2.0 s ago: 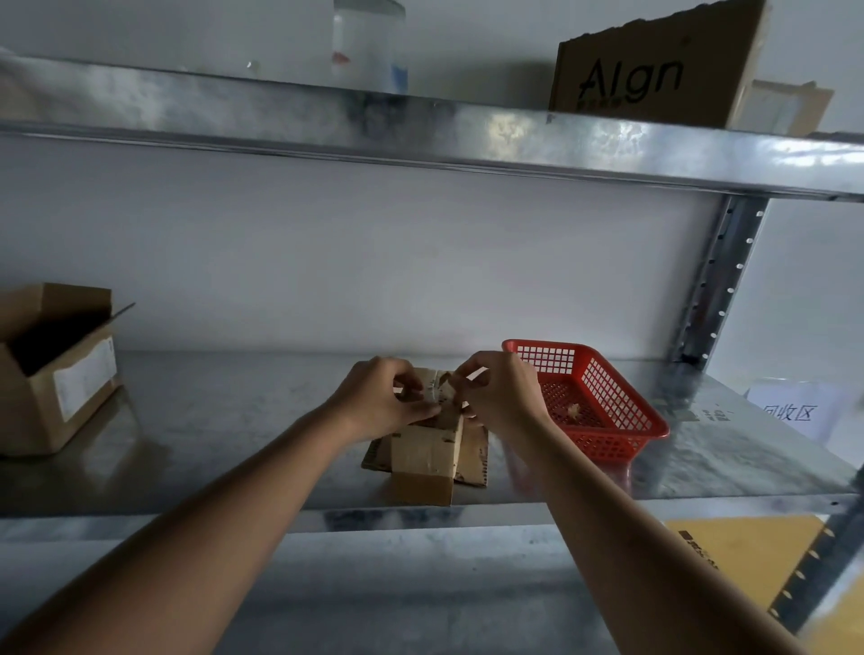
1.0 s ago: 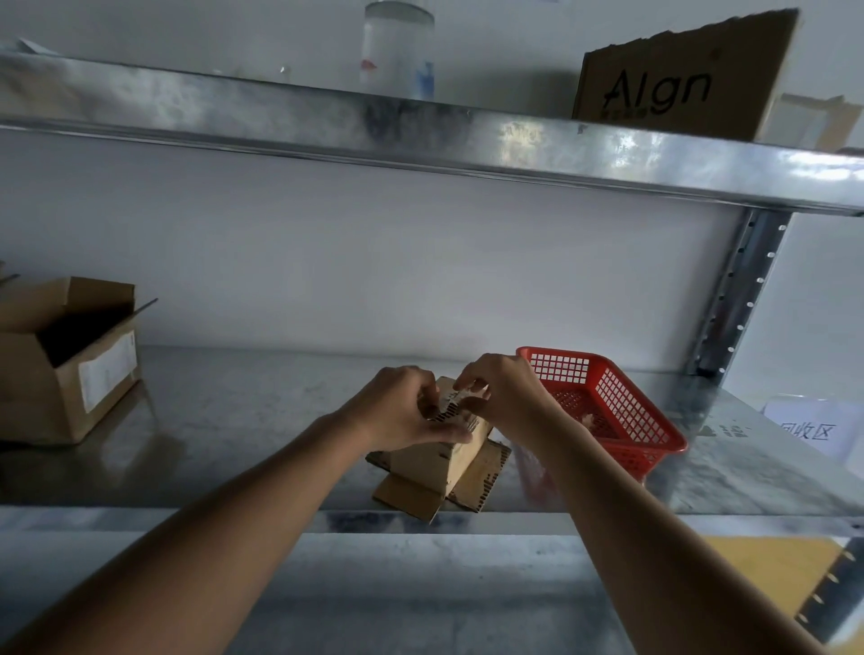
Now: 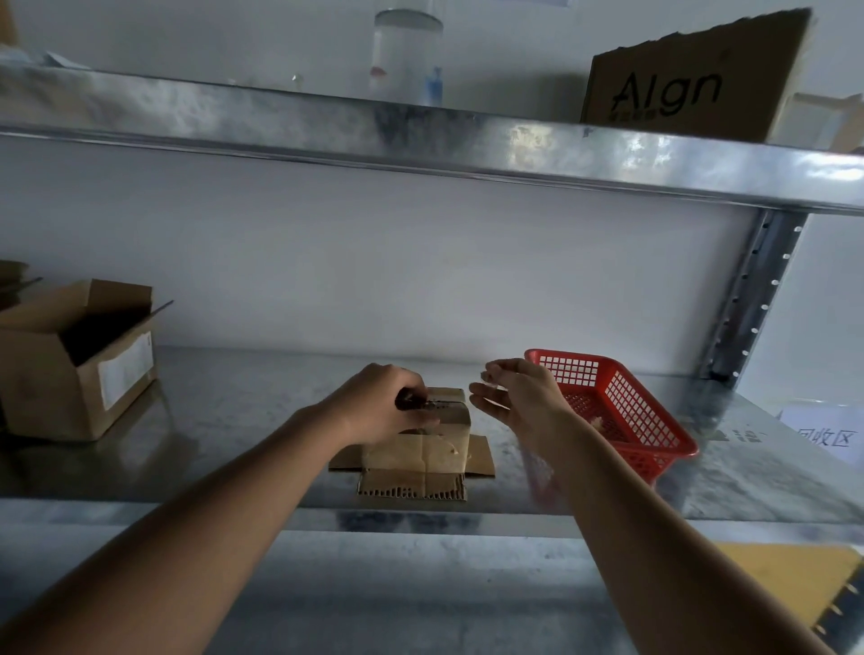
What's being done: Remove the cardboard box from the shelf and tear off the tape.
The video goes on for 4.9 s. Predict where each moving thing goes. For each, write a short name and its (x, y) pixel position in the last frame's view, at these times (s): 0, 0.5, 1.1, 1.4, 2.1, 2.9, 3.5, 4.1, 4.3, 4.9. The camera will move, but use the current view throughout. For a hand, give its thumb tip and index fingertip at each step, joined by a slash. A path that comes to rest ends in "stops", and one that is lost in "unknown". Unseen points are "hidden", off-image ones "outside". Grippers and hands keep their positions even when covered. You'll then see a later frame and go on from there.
strip of clear tape: (472, 395) (462, 410) hidden hidden (445, 421) (459, 410) (470, 401) (448, 394) (436, 395) hidden
left hand: (438, 420)/(431, 403) (428, 417)/(434, 398) (430, 407)/(435, 396) (429, 403)/(433, 400) (442, 432)/(432, 399) (426, 430)/(427, 397) stops
right hand: (490, 374)/(482, 372) (465, 413)/(468, 405) (457, 415)/(462, 410) (461, 419)/(464, 414) (463, 412)/(454, 415) (434, 439)/(448, 414) (472, 404)/(467, 395) (449, 384)/(459, 380) (445, 393)/(441, 386) (434, 402)/(429, 404)

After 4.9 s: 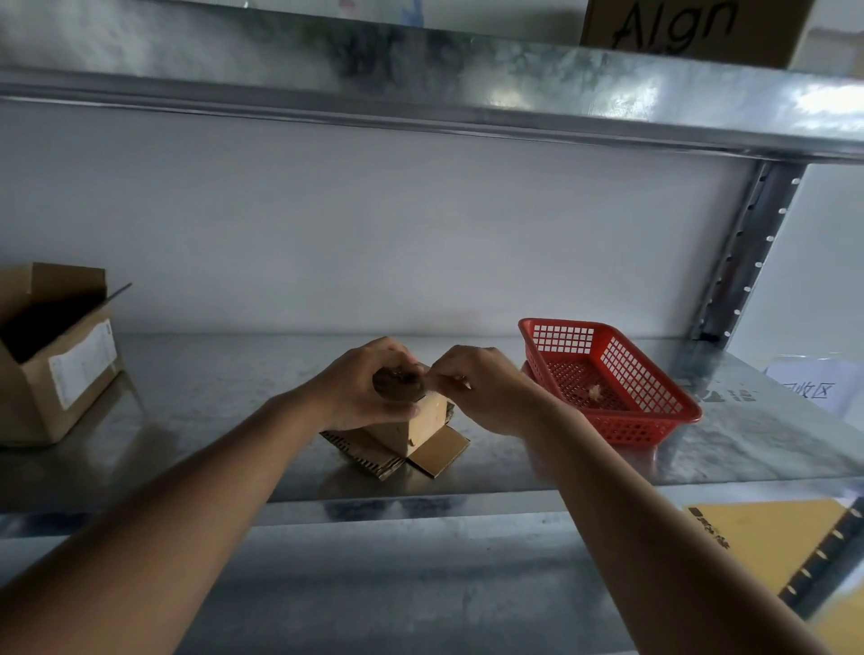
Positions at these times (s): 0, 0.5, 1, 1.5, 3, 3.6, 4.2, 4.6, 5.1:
small brown cardboard box: (402, 424) (402, 424) (402, 420) (400, 422) (495, 411) stops
strip of clear tape: hidden hidden (439, 363) hidden (573, 384) (567, 377) (568, 393) stops
left hand: (418, 409)/(426, 376) (417, 410)/(426, 376) (419, 406)/(422, 373) (417, 409)/(418, 379) (517, 401)/(507, 369) stops
right hand: (430, 380)/(425, 382) (446, 380)/(421, 375) (447, 356)/(438, 340) (433, 364)/(422, 371) (567, 382)/(586, 377) (566, 370)/(572, 369) (575, 369)/(574, 366) (563, 375)/(573, 375) (561, 376)/(574, 363)

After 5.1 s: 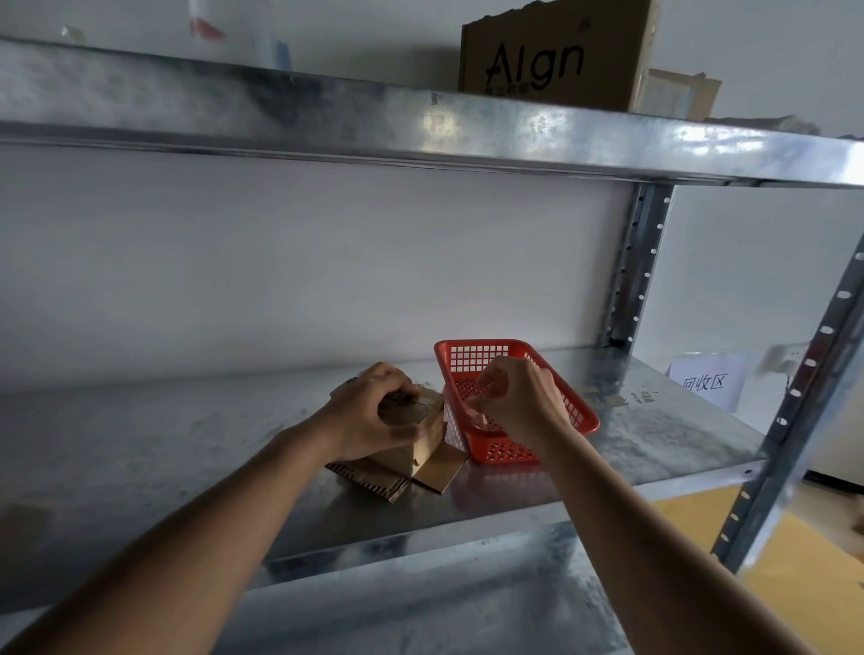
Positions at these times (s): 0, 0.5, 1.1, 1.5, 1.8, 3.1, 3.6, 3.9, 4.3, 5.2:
small brown cardboard box: (404, 439) (405, 438) (378, 453) (354, 446) (351, 443) (320, 456) (329, 469) stops
left hand: (424, 429)/(418, 397) (426, 429)/(420, 395) (378, 443)/(398, 406) (370, 438)/(358, 387) (375, 440)/(358, 391) (303, 414)/(315, 395) (288, 430)/(308, 411) (310, 452)/(312, 430) (307, 455)/(314, 419) (301, 454)/(302, 390)
right hand: (469, 399)/(481, 385) (470, 390)/(472, 380) (397, 427)/(395, 405) (388, 420)/(393, 410) (394, 420)/(395, 416) (341, 399)/(342, 400) (316, 413)/(304, 401) (307, 412)/(295, 402) (295, 413)/(290, 405) (288, 422)/(290, 408)

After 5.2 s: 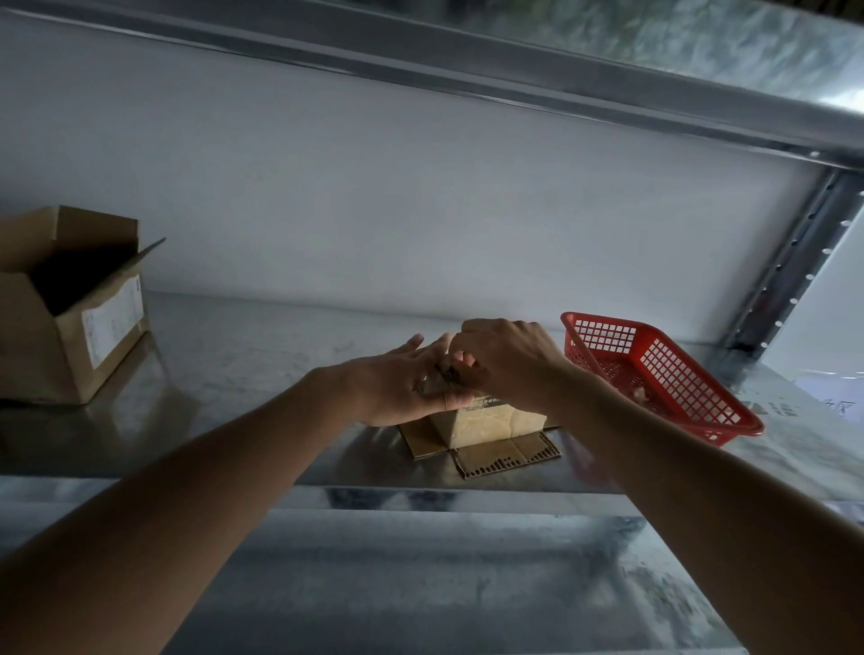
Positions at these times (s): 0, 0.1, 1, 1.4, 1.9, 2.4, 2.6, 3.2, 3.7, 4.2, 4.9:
small brown cardboard box: (485, 419) (483, 418) (477, 421) (480, 415) (480, 414) (470, 421) (464, 423) (478, 414) (480, 411) (472, 403) (474, 403)
strip of clear tape: hidden hidden hidden hidden hidden hidden hidden (465, 355) (516, 353) (545, 360) (524, 363)
left hand: (471, 398)/(456, 336) (472, 397)/(455, 335) (472, 399)/(462, 348) (471, 395)/(462, 368) (471, 397)/(458, 350) (471, 403)/(453, 360) (475, 403)/(455, 368) (470, 398)/(473, 348) (462, 393)/(480, 362) (461, 400)/(465, 373) (495, 396)/(515, 359)
right hand: (449, 365)/(448, 351) (453, 366)/(451, 354) (465, 365)/(468, 359) (459, 364)/(462, 351) (459, 351)/(454, 348) (429, 359)/(439, 347) (435, 350)/(441, 345) (467, 348)/(476, 352) (538, 321)/(531, 329) (583, 327)/(570, 344) (543, 365)/(531, 364)

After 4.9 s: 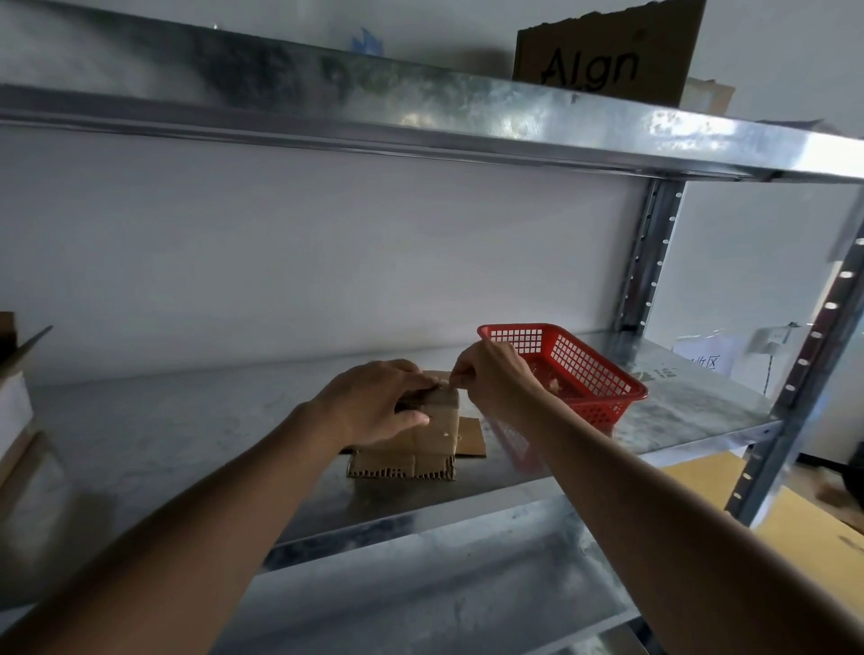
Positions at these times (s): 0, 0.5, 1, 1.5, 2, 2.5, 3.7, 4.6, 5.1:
small brown cardboard box: (412, 427) (409, 417) (408, 418) (409, 418) (406, 418) (408, 416) (485, 408) (487, 412) (464, 416)
strip of clear tape: (450, 380) (466, 381) (447, 369) (452, 383) (448, 390) (446, 396) (538, 373) hidden hidden
left hand: (429, 415)/(441, 378) (414, 405)/(437, 364) (416, 405)/(446, 373) (413, 407)/(441, 380) (412, 405)/(443, 372) (415, 401)/(441, 369) (504, 388)/(509, 364) (501, 393)/(508, 363) (483, 404)/(452, 373)
right hand: (466, 378)/(456, 379) (491, 376)/(485, 371) (445, 359)/(451, 357) (465, 381)/(452, 367) (460, 391)/(451, 402) (457, 394)/(459, 414) (559, 370)/(554, 366) (522, 363)/(511, 353) (502, 381)/(486, 371)

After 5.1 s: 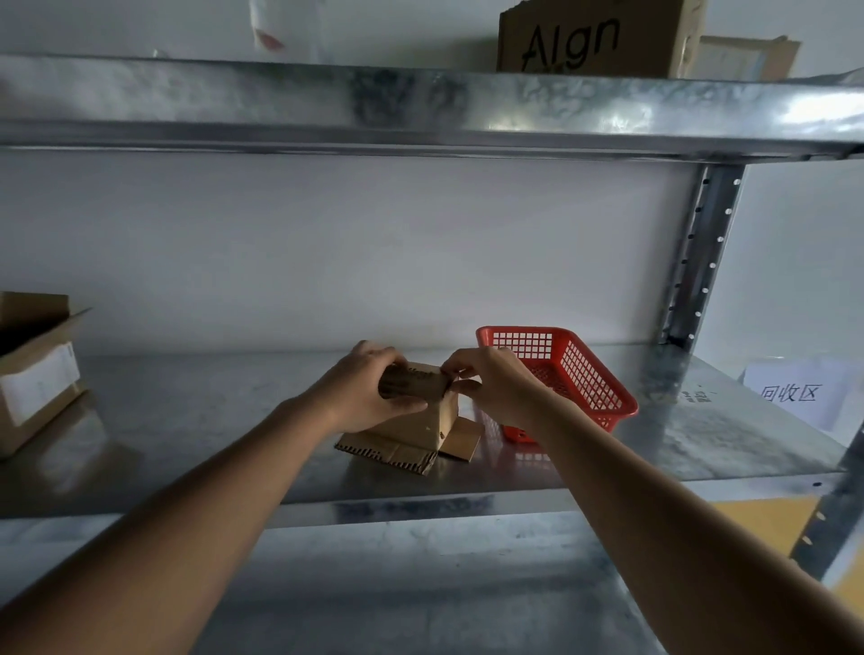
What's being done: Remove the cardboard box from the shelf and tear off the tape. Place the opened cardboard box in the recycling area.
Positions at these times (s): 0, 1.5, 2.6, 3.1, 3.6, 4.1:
small brown cardboard box: (410, 416) (386, 354) (394, 365) (405, 390) (488, 521) outside
left hand: (423, 405)/(407, 371) (359, 373)/(353, 341) (372, 347)/(338, 292) (378, 377)/(351, 340) (437, 494)/(436, 433) outside
right hand: (457, 384)/(444, 372) (407, 354)/(403, 314) (442, 359)/(454, 299) (440, 377)/(464, 324) (525, 515)/(570, 451) outside

